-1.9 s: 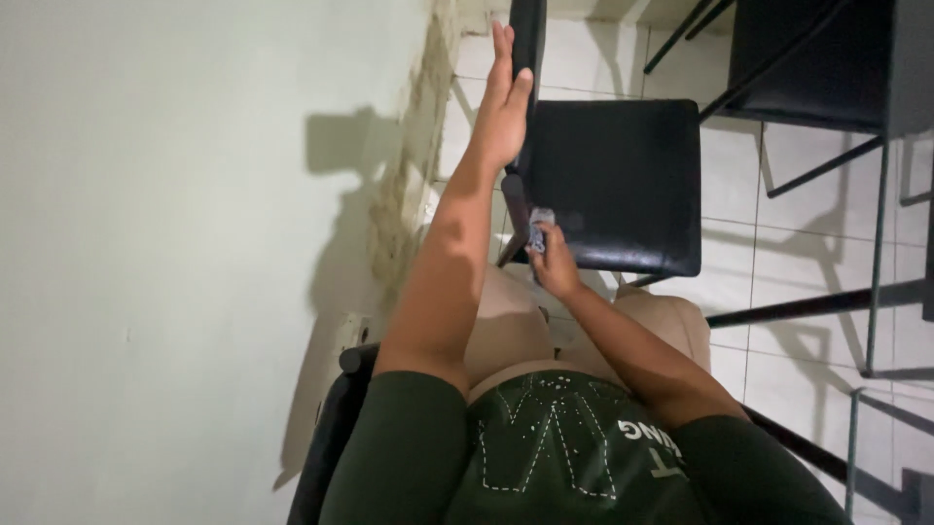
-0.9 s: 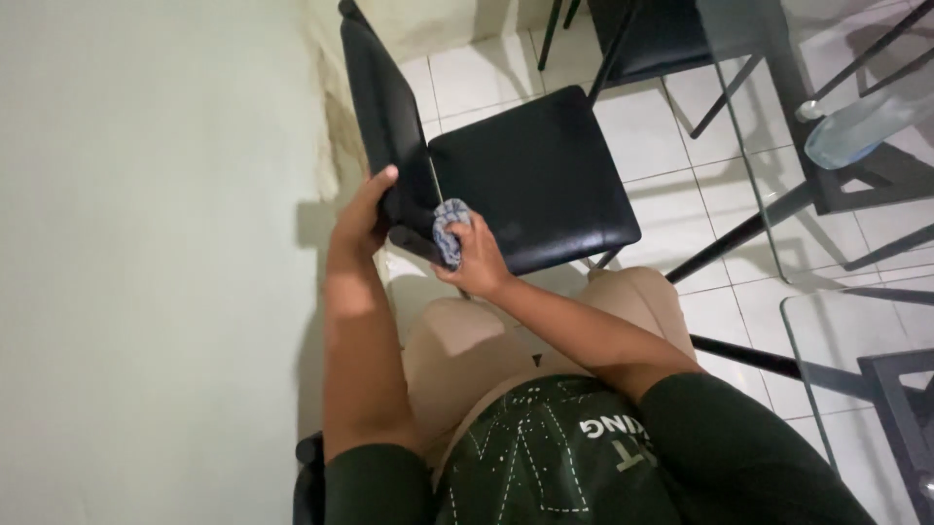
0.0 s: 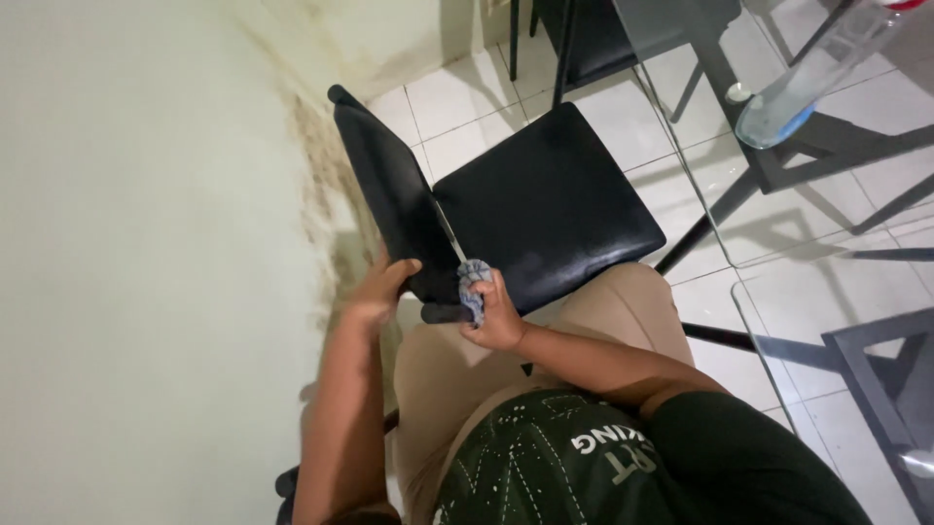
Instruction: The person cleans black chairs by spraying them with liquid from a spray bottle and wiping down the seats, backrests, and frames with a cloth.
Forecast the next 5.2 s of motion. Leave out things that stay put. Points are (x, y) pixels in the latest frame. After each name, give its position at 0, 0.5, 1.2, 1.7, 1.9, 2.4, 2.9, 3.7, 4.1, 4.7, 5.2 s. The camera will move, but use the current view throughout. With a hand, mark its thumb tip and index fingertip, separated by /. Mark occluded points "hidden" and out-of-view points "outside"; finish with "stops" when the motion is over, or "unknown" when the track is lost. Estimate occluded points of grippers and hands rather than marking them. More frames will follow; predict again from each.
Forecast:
black padded chair: (504, 211) (548, 168) (650, 106) (665, 99) stops
blue-grey checked cloth: (474, 286) (528, 223) (647, 186) (661, 223) (651, 236) (667, 283) (639, 273) (589, 106) (634, 104) (629, 167) (625, 228)
clear spray bottle with white and red trigger: (817, 76) (817, 76) (817, 76) (817, 76) (817, 76) (870, 24) (542, 186) (552, 173) (503, 195) (556, 167) (873, 189)
left hand: (413, 260)/(401, 227) (481, 180)/(462, 145) (633, 102)/(599, 67) (673, 72)/(611, 44) (696, 55)/(622, 0) outside (552, 148)/(558, 110) (552, 126)/(536, 88) (494, 148)/(479, 124) (574, 154)/(565, 91) outside
right hand: (465, 315)/(472, 284) (514, 254)/(526, 222) (614, 202)/(655, 179) (636, 231)/(673, 212) (629, 251)/(657, 229) (642, 294)/(661, 254) (624, 298)/(637, 262) (591, 156)/(584, 118) (610, 129)/(605, 96) (578, 219)/(573, 199) (632, 249)/(636, 229)

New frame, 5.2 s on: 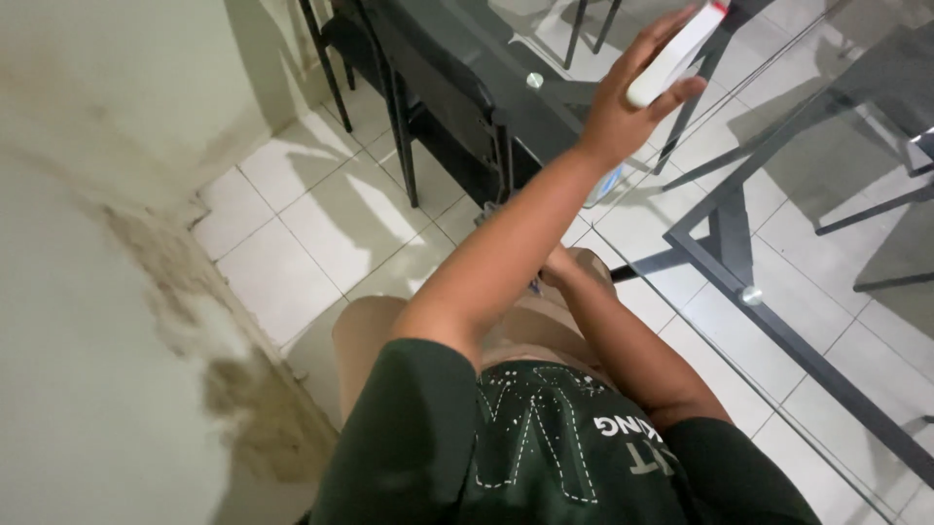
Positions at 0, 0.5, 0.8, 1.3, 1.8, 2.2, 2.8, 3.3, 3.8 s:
blue-grey checked cloth: (493, 216) (508, 258) (453, 236) (447, 103) (362, 1) (462, 121) outside (424, 90) (446, 129)
left hand: (701, 92)/(681, 20) (517, 235)/(522, 173) (452, 222)/(437, 210) (474, 138)/(450, 101) (371, 8)/outside (497, 151)/(474, 110) outside (460, 100)/(432, 80) (473, 136)/(449, 111)
right hand: (506, 230)/(502, 214) (510, 236)/(505, 226) (481, 195)/(487, 173) (482, 98)/(480, 53) (478, 96)/(486, 47) (470, 109)/(475, 50) (463, 99)/(454, 79) (456, 102)/(456, 80) (464, 100)/(456, 85)

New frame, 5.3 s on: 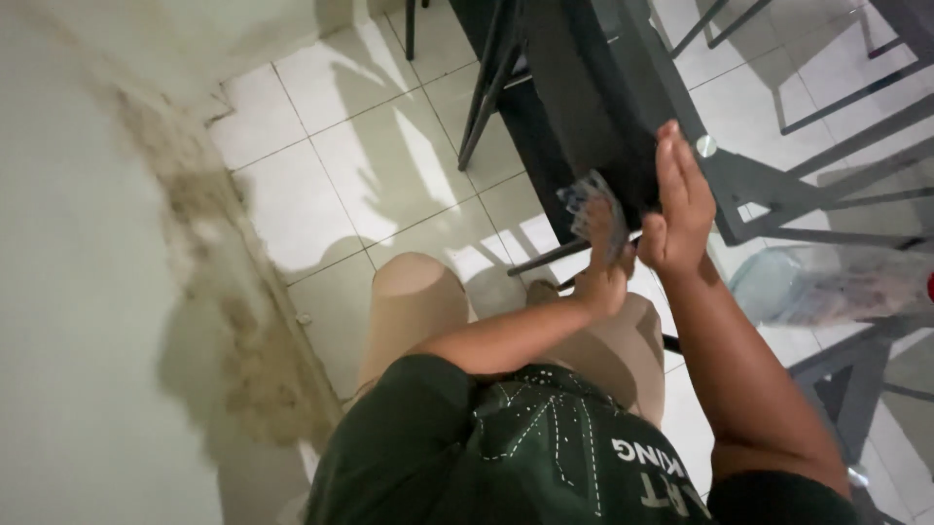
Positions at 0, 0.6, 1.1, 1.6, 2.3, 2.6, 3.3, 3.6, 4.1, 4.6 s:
blue-grey checked cloth: (594, 209) (595, 213) (600, 178) (645, 165) (626, 180) (577, 220) (581, 217) (665, 272) (614, 226) (651, 199)
left hand: (615, 226)/(590, 183) (631, 250)/(612, 204) (638, 239)/(616, 189) (673, 246)/(665, 197) (652, 248)/(655, 210) (606, 265)/(607, 232) (610, 261)/(606, 227) (657, 235)/(629, 191) (606, 181)/(599, 125) (662, 162)/(641, 143)
right hand: (650, 208)/(662, 138) (679, 225)/(676, 186) (682, 218)/(682, 189) (674, 212)/(686, 189) (730, 238)/(761, 177) (719, 237)/(750, 173) (716, 242)/(754, 173) (716, 243)/(755, 174) (708, 236)/(746, 170) (709, 229)/(750, 165)

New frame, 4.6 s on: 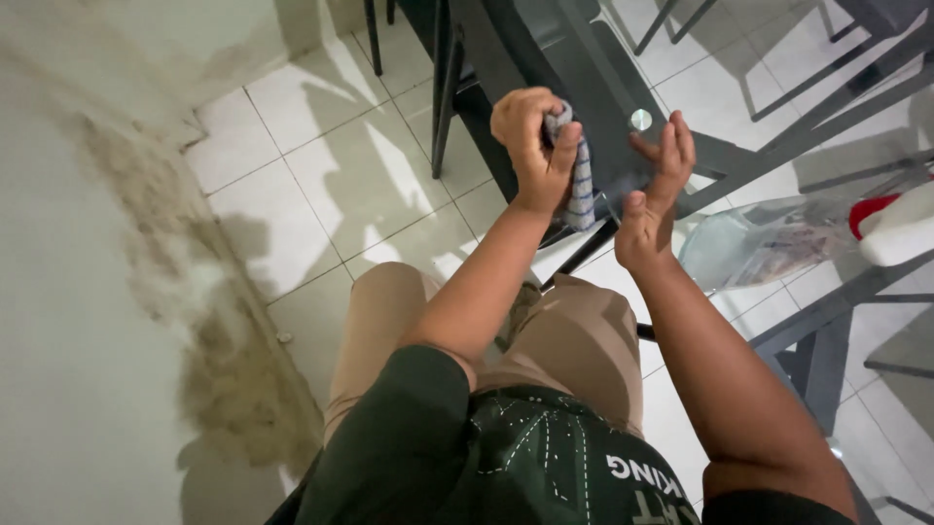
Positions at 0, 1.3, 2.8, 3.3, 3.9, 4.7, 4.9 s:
blue-grey checked cloth: (576, 168) (553, 137) (503, 75) (493, 90) outside (465, 49) (491, 91)
left hand: (579, 127)/(562, 112) (559, 136)/(529, 83) (516, 76)/(482, 29) (480, 70)/(464, 48) outside (463, 41)/(458, 27) (492, 87)/(477, 70)
right hand: (638, 194)/(671, 125) (585, 197)/(592, 158) (555, 156)/(563, 71) (544, 159)/(557, 72) (540, 166)/(558, 74) (534, 173)/(555, 71) (537, 175)/(558, 71)

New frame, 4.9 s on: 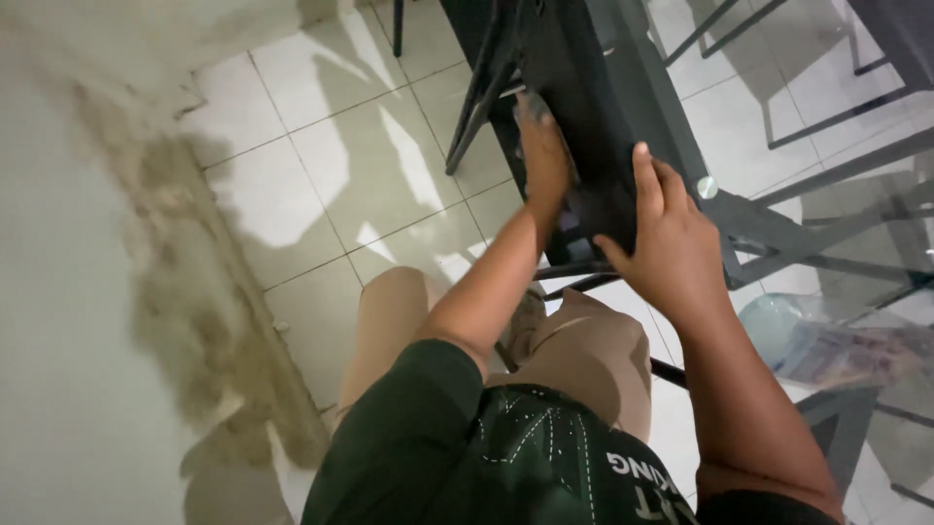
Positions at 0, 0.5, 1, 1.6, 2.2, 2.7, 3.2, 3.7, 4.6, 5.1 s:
blue-grey checked cloth: (540, 120) (585, 226) (552, 189) (580, 315) (622, 331) (607, 261) (604, 294) (581, 277) (571, 273) (515, 287)
left hand: (544, 118)/(527, 93) (593, 230)/(566, 197) (592, 186)/(574, 170) (558, 291)/(582, 279) (547, 315)/(560, 294) (514, 307)/(522, 282) (505, 296)/(499, 256) (499, 299)/(497, 261) (496, 295)/(484, 254) (488, 277)/(470, 238)
right hand: (601, 241)/(646, 145) (600, 225)/(648, 147) (587, 236)/(645, 147) (643, 273)/(689, 233) (616, 344)/(618, 322) (592, 287)/(588, 253) (574, 312)/(561, 302) (571, 293)/(555, 265) (555, 298)/(549, 277) (528, 297)/(519, 276)

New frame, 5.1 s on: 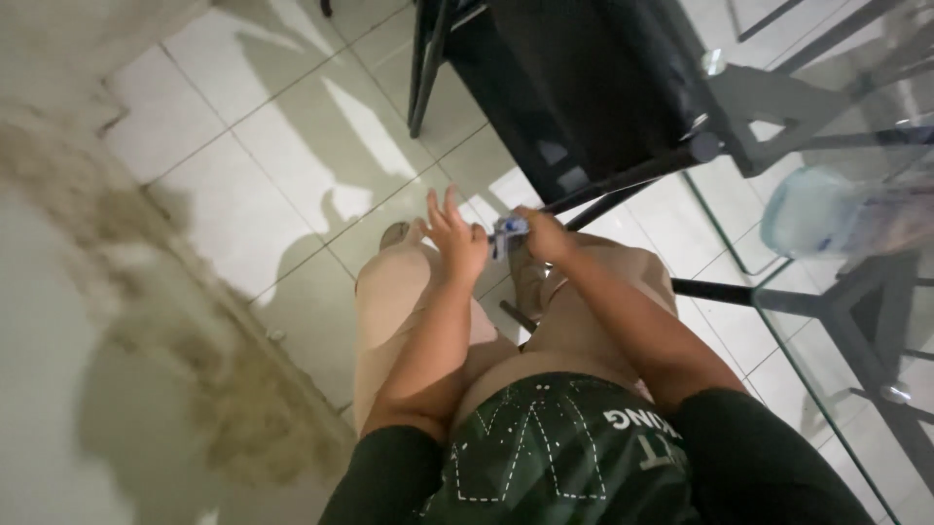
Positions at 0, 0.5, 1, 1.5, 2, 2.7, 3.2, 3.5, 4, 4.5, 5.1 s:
blue-grey checked cloth: (509, 232) (578, 176) (513, 221) (606, 182) (534, 237) (562, 201) (617, 156) (602, 163) (512, 219) (633, 85) (542, 205)
left hand: (479, 227)/(450, 189) (484, 231)/(457, 193) (477, 225)/(448, 188) (485, 229)/(459, 191) (484, 227)/(452, 190) (489, 240)/(461, 195) (494, 240)/(463, 194) (495, 243)/(465, 195) (489, 238)/(457, 192) (496, 236)/(459, 191) (476, 222)/(436, 183)
right hand: (525, 240)/(511, 219) (570, 206)/(560, 194) (524, 223)/(515, 200) (591, 205)/(578, 196) (543, 236)/(527, 219) (548, 218)/(546, 202) (593, 192)/(580, 169) (583, 192)/(572, 169) (521, 225)/(505, 209) (584, 143)/(572, 102) (526, 227)/(521, 221)

